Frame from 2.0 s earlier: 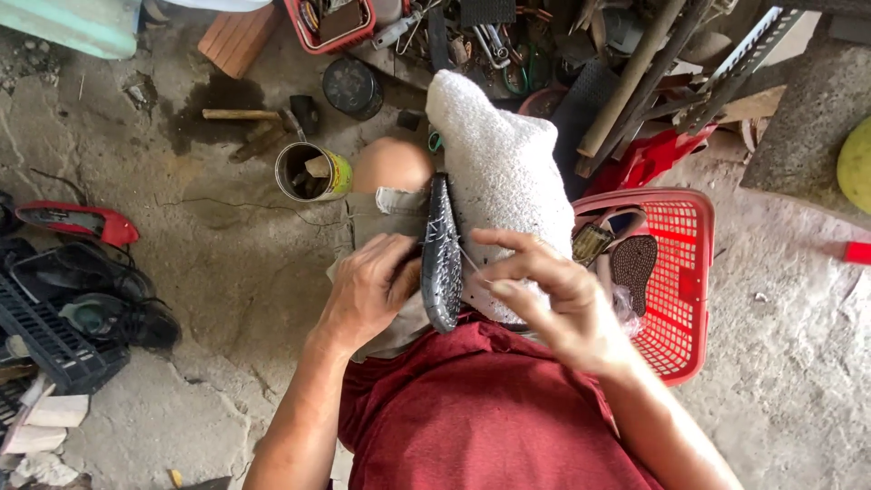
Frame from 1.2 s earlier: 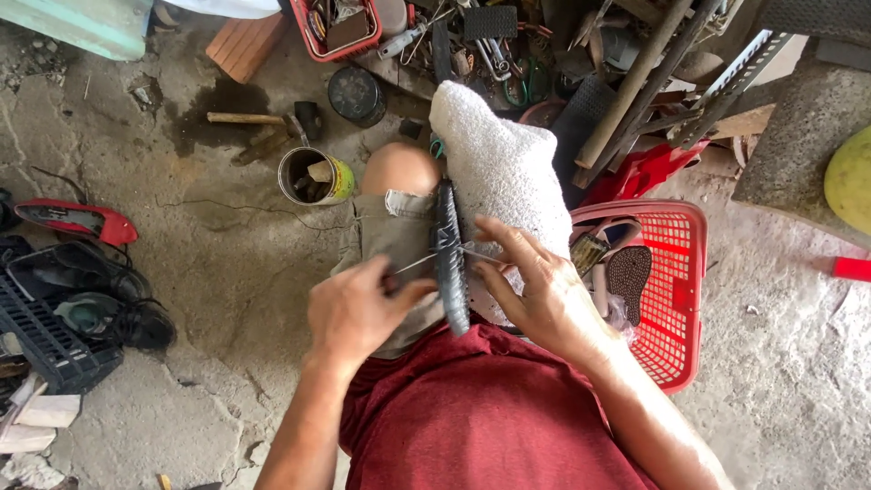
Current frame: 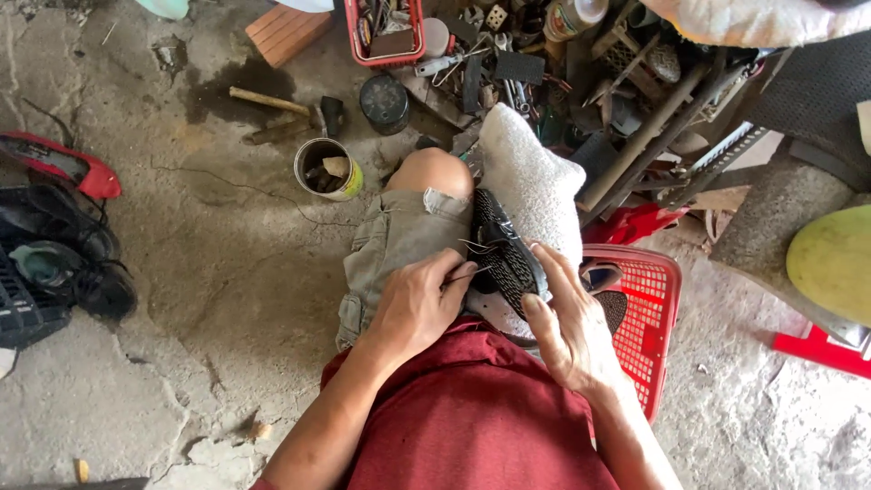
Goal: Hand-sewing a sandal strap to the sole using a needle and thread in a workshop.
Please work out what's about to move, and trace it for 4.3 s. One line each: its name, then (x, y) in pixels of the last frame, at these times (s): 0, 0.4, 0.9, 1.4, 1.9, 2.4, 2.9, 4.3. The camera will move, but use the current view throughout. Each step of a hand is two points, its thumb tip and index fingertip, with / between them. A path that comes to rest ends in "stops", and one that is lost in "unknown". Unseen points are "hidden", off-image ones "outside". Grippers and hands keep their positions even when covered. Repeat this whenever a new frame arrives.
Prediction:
black thong sandal with white stitching: (506, 253) (512, 252) (507, 256) (513, 255) (506, 264) (517, 263) (520, 263) (528, 259)
wooden-handled stitching awl: (452, 275) (461, 270) (471, 269) (481, 269) (465, 285) (483, 288) hidden (540, 274)
white sewing thread: (475, 249) (485, 252) (492, 279) (497, 259) (490, 269) (509, 280) (522, 276) (558, 268)
left hand: (471, 272)/(466, 281) (468, 285)/(461, 283) (498, 306)/(491, 327) (487, 268)/(484, 253) (484, 288)/(484, 288) (501, 297)/(507, 291) (507, 301)/(519, 292) (519, 292)/(554, 269)
right hand: (530, 301)/(533, 247) (547, 292)/(538, 247) (529, 283)/(523, 286) (546, 285)/(547, 312) (513, 334)/(537, 314) (619, 344)/(573, 267) (556, 342)/(545, 303) (587, 279)/(572, 299)

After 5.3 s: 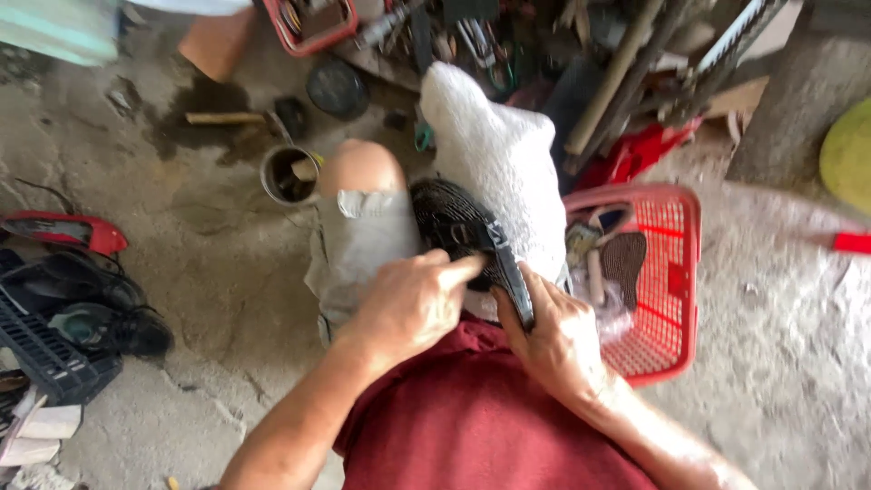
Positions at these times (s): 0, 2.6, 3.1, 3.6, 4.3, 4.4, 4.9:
black thong sandal with white stitching: (476, 245) hidden hidden (412, 287) (450, 266) (452, 266) (444, 279)
wooden-handled stitching awl: (472, 261) hidden hidden hidden hidden (429, 294) (406, 371)
white sewing thread: hidden hidden hidden (565, 354) (481, 342) (470, 341) (415, 333)

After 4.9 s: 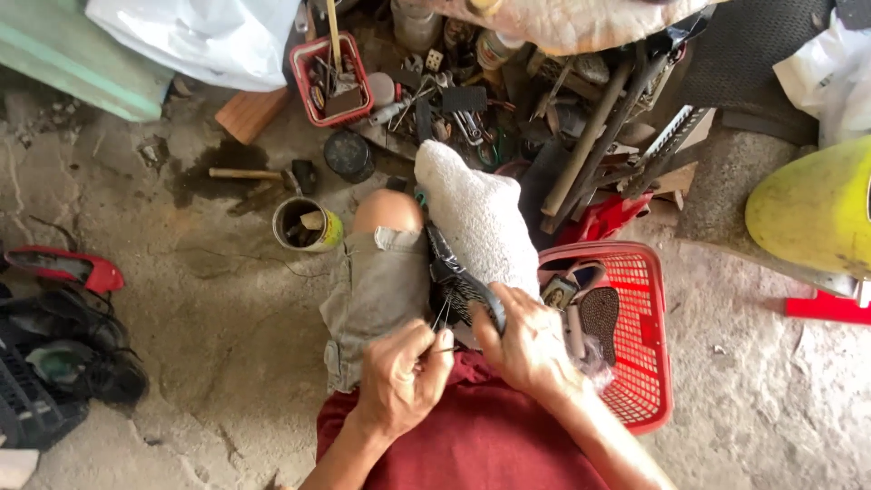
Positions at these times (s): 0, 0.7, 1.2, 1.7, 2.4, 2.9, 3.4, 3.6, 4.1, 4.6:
black thong sandal with white stitching: (461, 280) (469, 273) (471, 274) (476, 281) (477, 285) (471, 289) (476, 282) (481, 282) (479, 287) (469, 285)
wooden-handled stitching awl: (431, 353) (445, 319) (452, 301) (453, 314) (459, 316) hidden hidden hidden hidden hidden
white sewing thread: (444, 312) (462, 294) (475, 296) (479, 295) (525, 282) (480, 302) (497, 294) (509, 290) (532, 293) (571, 308)
left hand: (448, 335)/(428, 370) (445, 297)/(453, 279) (461, 301)/(464, 299) (466, 308)/(470, 306) (475, 323)/(476, 320) (470, 327)/(477, 325) (477, 323)/(480, 324) (481, 322)/(486, 321) (485, 320)/(486, 323) (475, 328)/(472, 329)
right hand: (476, 312)/(486, 299) (496, 306)/(516, 330) (492, 302)/(512, 323) (529, 269)/(536, 303) (574, 260)/(557, 268) (527, 346)/(493, 282) (538, 336)/(534, 327) (553, 331)/(552, 333) (560, 292)/(559, 310) (640, 309)/(628, 331)

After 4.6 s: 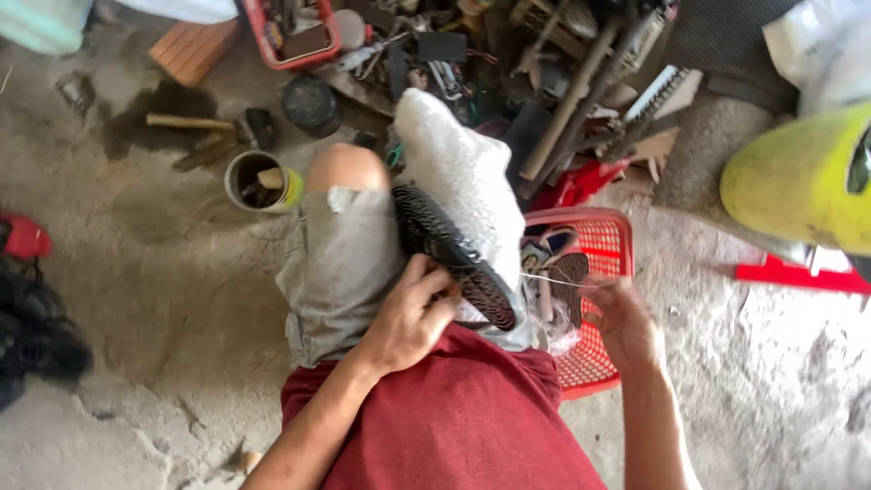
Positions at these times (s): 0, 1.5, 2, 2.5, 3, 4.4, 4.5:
black thong sandal with white stitching: (453, 256) (434, 270) (448, 263) (469, 252) (463, 257) (436, 246) (414, 256)
wooden-handled stitching awl: hidden (418, 318) (442, 309) (459, 288) (475, 267) (419, 263) (391, 269)
white sewing thread: (553, 280) (483, 282) (499, 277) (492, 256) (492, 256) (459, 258) (457, 258)
left hand: (458, 302)/(455, 303) (411, 306)/(422, 301) (443, 291)/(447, 295) (433, 304)/(444, 258) (457, 303)/(476, 264) (407, 269)/(431, 263) (384, 273)/(400, 273)
right hand: (619, 282)/(606, 303) (445, 359)/(484, 331) (463, 311)/(482, 291) (511, 273)/(497, 291) (508, 282)/(552, 254) (451, 308)/(464, 271) (483, 285)/(480, 275)

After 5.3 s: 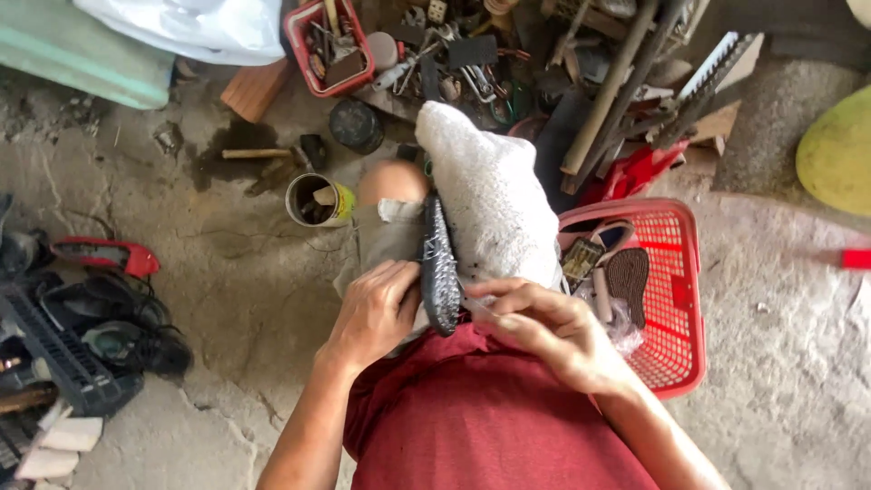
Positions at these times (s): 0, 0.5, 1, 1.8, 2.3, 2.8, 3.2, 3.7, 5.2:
black thong sandal with white stitching: (440, 264) (442, 260) (451, 262) (452, 254) (465, 248) (466, 249) (475, 249) (474, 251) (485, 250)
wooden-handled stitching awl: hidden hidden (352, 304) hidden hidden hidden (442, 283) (447, 287) hidden
white sewing thread: (464, 291) (456, 270) (408, 277) (442, 260) (443, 270) (445, 281) (460, 271) (470, 279) (490, 271)
left hand: (416, 283)/(418, 296) (431, 285)/(423, 294) (396, 307)/(361, 316) (435, 269)/(431, 235) (439, 300)/(448, 304) (447, 297)/(440, 311) (444, 281)/(449, 279) (457, 282)/(465, 277) (478, 277)/(487, 270)
right hand: (498, 318)/(488, 323) (468, 284)/(455, 253) (489, 289)/(474, 269) (457, 311)/(469, 253) (494, 281)/(488, 245) (476, 279)/(479, 251) (486, 280)/(506, 254) (480, 284)/(501, 258) (520, 276)/(526, 299)

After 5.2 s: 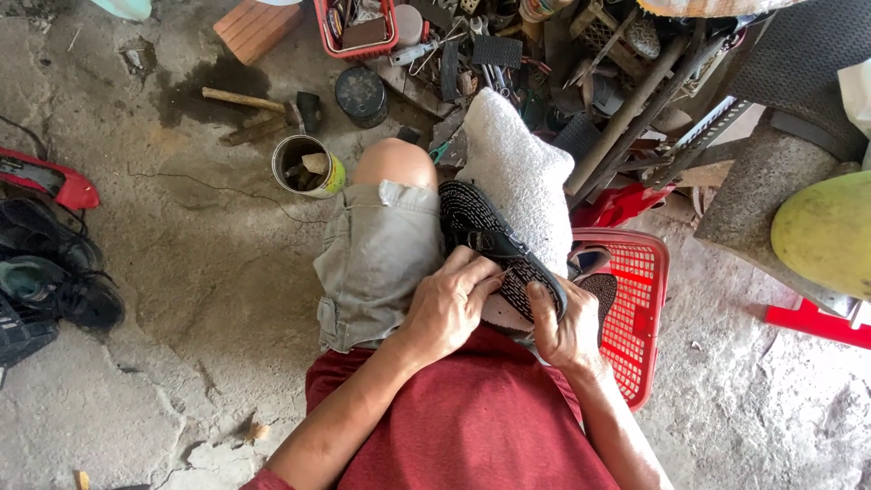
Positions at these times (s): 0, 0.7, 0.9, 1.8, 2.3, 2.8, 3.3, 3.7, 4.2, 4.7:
black thong sandal with white stitching: (501, 252) (501, 246) (499, 246) (492, 246) (456, 246) (450, 246) (451, 249) (459, 251) stops
wooden-handled stitching awl: hidden (508, 276) (508, 277) (504, 278) (434, 263) (424, 265) (424, 270) (437, 275) (353, 290) (369, 283)
white sewing thread: (502, 274) (518, 270) (518, 270) (514, 259) (512, 252) (475, 270) (487, 270) (475, 263) (416, 267) (429, 252)
left hand: (493, 278)/(504, 272) (485, 307)/(508, 283) (486, 306)/(512, 280) (487, 290)/(512, 284) (435, 271)/(433, 272) (431, 261)/(423, 274) (434, 263)/(424, 280) (445, 269)/(438, 280) (405, 301)/(356, 301) (410, 272)/(408, 288)
right hand: (537, 284)/(533, 307) (535, 285)/(538, 289) (536, 284)/(537, 284) (518, 294)/(527, 291) (559, 251)/(573, 247) (501, 291)/(504, 270) (533, 313)/(518, 319) (487, 278)/(477, 251) (513, 281)/(502, 262) (541, 302)/(542, 284)

